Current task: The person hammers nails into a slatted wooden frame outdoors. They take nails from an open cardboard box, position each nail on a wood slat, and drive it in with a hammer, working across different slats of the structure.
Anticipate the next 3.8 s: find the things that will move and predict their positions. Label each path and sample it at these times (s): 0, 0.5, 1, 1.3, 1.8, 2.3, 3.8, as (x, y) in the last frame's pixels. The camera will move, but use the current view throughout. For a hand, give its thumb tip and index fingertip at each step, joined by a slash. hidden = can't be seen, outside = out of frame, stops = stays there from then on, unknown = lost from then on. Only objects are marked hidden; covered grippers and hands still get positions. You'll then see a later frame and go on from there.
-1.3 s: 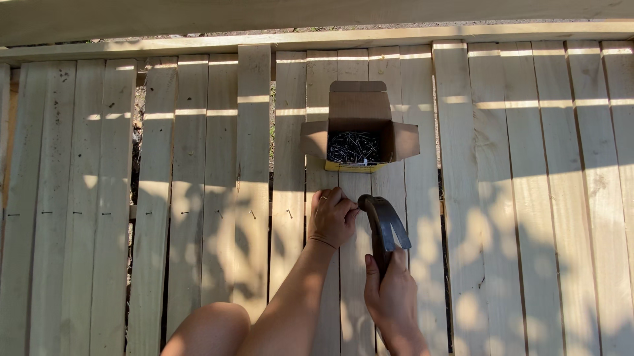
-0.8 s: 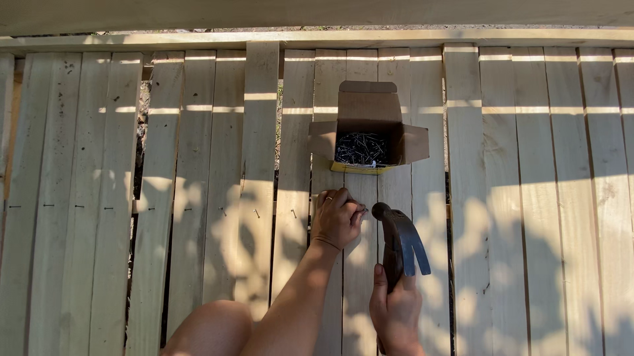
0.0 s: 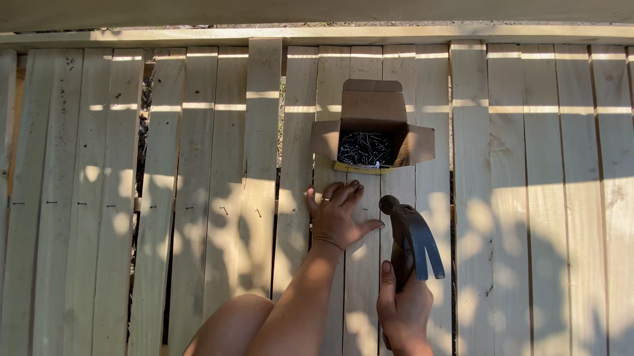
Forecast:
claw hammer with wooden handle: (408, 240) (433, 216) (425, 207) (424, 200) (422, 198) (420, 199) (428, 193)
left hand: (380, 226)/(359, 189) (361, 215)/(357, 192) (348, 220)/(353, 197) (347, 216)/(354, 197) (351, 145)/(361, 141) (361, 150)/(366, 149) (358, 185)/(366, 192)
right hand: (387, 263)/(397, 256) (416, 233)/(428, 230) (406, 223)/(419, 225) (406, 216)/(421, 217) (404, 215)/(415, 214) (403, 213)/(418, 210) (415, 212)/(427, 210)

